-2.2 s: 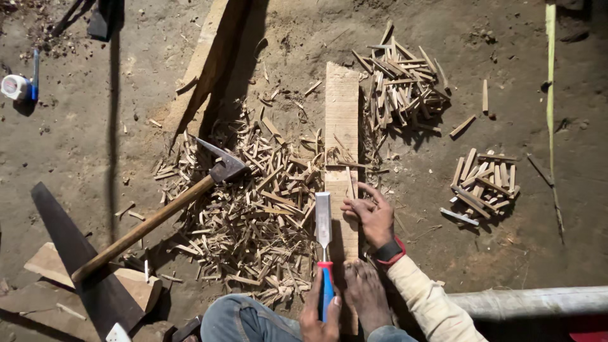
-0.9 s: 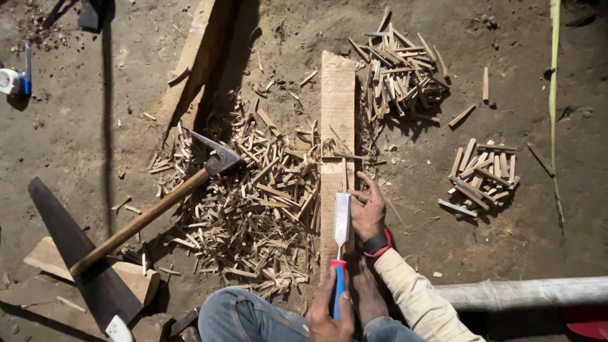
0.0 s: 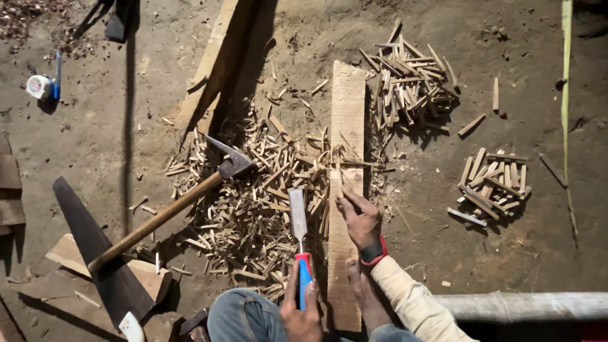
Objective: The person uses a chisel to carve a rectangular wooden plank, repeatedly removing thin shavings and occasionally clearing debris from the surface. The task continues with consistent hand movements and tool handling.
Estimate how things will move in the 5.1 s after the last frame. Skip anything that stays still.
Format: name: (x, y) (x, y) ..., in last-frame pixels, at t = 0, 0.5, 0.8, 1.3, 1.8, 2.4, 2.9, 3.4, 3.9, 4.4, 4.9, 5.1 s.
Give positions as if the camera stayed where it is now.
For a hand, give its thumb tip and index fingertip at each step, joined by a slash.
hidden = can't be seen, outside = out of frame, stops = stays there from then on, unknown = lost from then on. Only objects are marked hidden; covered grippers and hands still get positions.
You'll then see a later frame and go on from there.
chisel with blue and red handle: (301, 248) (336, 250) (337, 248) (337, 220) (336, 219) (335, 236) (336, 228) (337, 229) (337, 215) (310, 238) (328, 239) (335, 243)
left hand: (310, 284)/(295, 263) (338, 288)/(329, 265) (340, 281)/(332, 260) (339, 253)/(333, 236) (336, 255)/(331, 237) (334, 273)/(329, 257) (334, 261)/(331, 243) (336, 256)/(334, 237) (336, 241)/(328, 224) (313, 273)/(302, 250) (332, 278)/(319, 250) (336, 277)/(327, 253)
right hand: (344, 201)/(344, 187) (347, 200)/(362, 172) (344, 201)/(364, 174) (345, 202)/(364, 172) (345, 201)/(364, 172) (342, 200)/(360, 174) (341, 199)/(363, 171) (341, 203)/(368, 174) (346, 201)/(368, 173) (346, 200)/(347, 188) (345, 203)/(352, 184) (350, 202)/(370, 175)

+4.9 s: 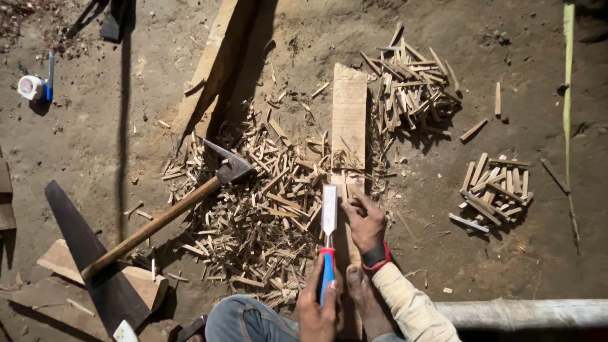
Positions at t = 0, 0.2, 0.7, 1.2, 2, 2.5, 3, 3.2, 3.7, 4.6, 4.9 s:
chisel with blue and red handle: (328, 244) (335, 248) (335, 228) (339, 245) (337, 220) (317, 239) (339, 237) (338, 227) (336, 220) (326, 245) (338, 261)
left hand: (332, 285)/(319, 256) (336, 284)/(327, 259) (334, 265)/(330, 246) (340, 268)/(333, 250) (333, 248)/(331, 233) (325, 274)/(313, 248) (337, 269)/(332, 247) (339, 262)/(335, 245) (336, 255)/(332, 239) (330, 283)/(319, 259) (339, 298)/(330, 274)
right hand: (345, 207)/(352, 188) (350, 206)/(371, 179) (349, 205)/(370, 177) (343, 205)/(368, 178) (349, 200)/(365, 177) (345, 202)/(346, 192) (347, 203)/(358, 182) (348, 204)/(362, 179) (348, 205)/(360, 180) (344, 204)/(348, 185) (343, 202)/(361, 177)

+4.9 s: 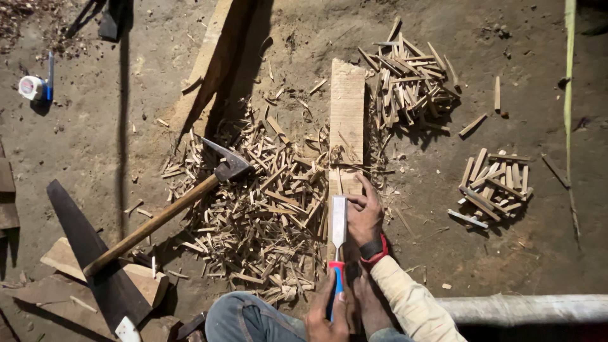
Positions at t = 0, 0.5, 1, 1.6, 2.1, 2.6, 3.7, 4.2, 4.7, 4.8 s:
chisel with blue and red handle: (337, 257) (338, 261) (337, 261) (338, 259) (336, 248) (335, 236) (332, 259) stops
small pale wooden peg: (339, 182) (339, 183) (340, 183) (340, 182) (340, 180) (340, 176) (352, 182) (360, 179) stops
left hand: (338, 295)/(330, 270) (341, 296)/(330, 272) (340, 297)/(331, 275) (340, 293)/(331, 271) (336, 286)/(328, 264) (337, 262)/(329, 243) (335, 291)/(325, 271) stops
right hand: (343, 199)/(360, 174) (342, 201)/(358, 174) (339, 201)/(358, 175) (341, 200)/(359, 174) (342, 198)/(362, 174) (342, 198)/(361, 172) (362, 190)/(359, 184) (376, 191)/(366, 191) stops

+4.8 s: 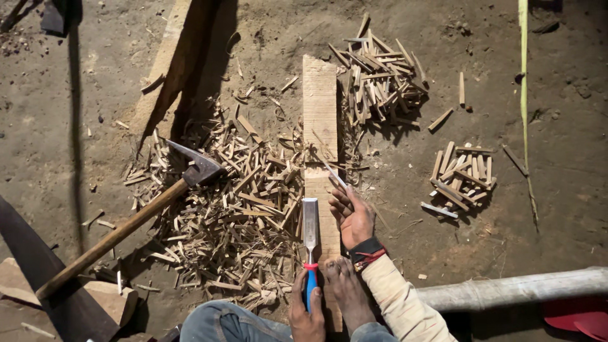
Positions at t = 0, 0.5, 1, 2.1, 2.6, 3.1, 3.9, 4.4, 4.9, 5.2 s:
chisel with blue and red handle: (311, 258) (306, 258) (304, 261) (307, 259) (306, 259) (306, 261) (315, 260) (315, 263) (317, 233) (314, 208)
small pale wooden peg: (337, 178) (429, 148) hidden (468, 145) stops
small tan wooden peg: hidden hidden hidden (330, 174) (325, 182) (318, 178) (319, 181) (318, 181) (319, 170) (319, 171)
left hand: (315, 289)/(303, 271) (311, 287)/(297, 270) (310, 287)/(294, 269) (311, 288)/(299, 268) (310, 287)/(296, 268) (310, 292)/(294, 270) (314, 301)/(307, 278) (316, 301)/(307, 279) (319, 270)/(313, 253) (314, 231)/(307, 214)
right hand: (352, 190)/(342, 189) (445, 162)/(433, 160) (443, 128)/(454, 124) (343, 180)/(347, 178) (325, 194)/(332, 193) (319, 199)/(320, 191) (324, 201)/(336, 176) (323, 200)/(337, 176) (326, 198)/(346, 179) (327, 190)/(345, 172)

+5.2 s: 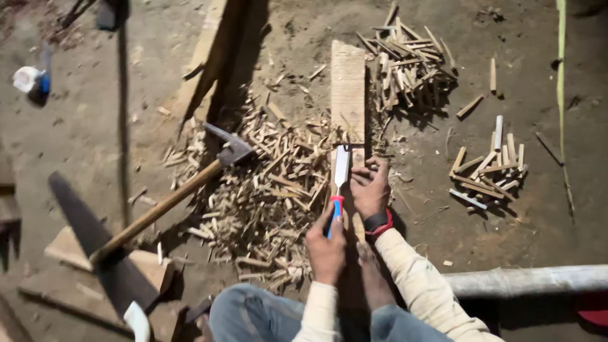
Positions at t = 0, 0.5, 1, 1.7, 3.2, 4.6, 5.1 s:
chisel with blue and red handle: (338, 193) (339, 229) (342, 225) (341, 213) (336, 229) (337, 236) (332, 239)
left hand: (338, 215)/(332, 199) (337, 263)/(330, 242) (341, 253)/(335, 236) (341, 247)/(337, 233) (339, 264)/(330, 242) (335, 271)/(328, 250) (334, 273)/(325, 253)
right hand: (351, 178)/(369, 161) (347, 180)/(364, 162) (343, 180)/(365, 162) (349, 179)/(365, 166) (351, 183)/(352, 172) (351, 183)/(354, 174) (346, 183)/(360, 175)

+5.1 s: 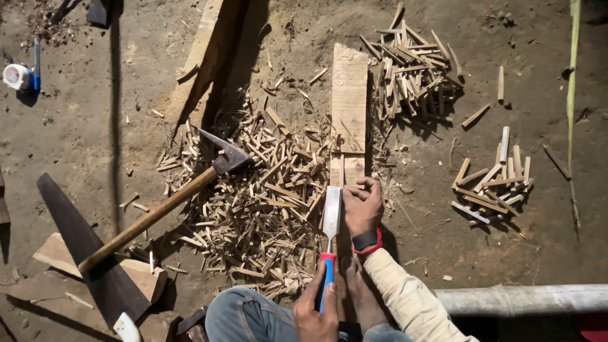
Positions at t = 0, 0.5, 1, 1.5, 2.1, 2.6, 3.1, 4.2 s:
chisel with blue and red handle: (329, 248) (332, 250) (330, 250) (331, 249) (335, 207) (315, 238) (332, 246) (331, 233)
left hand: (330, 284)/(321, 263) (332, 288)/(324, 267) (332, 286)/(322, 265) (335, 284)/(325, 267) (338, 238)/(328, 220) (320, 272)/(311, 251) (333, 282)/(324, 261) (331, 260)/(325, 241)
right hand: (345, 190)/(360, 182) (345, 190)/(359, 183) (343, 189)/(358, 184) (344, 189)/(357, 185) (345, 189)/(357, 182) (341, 189)/(343, 175) (344, 190)/(357, 166) (338, 191)/(358, 167)

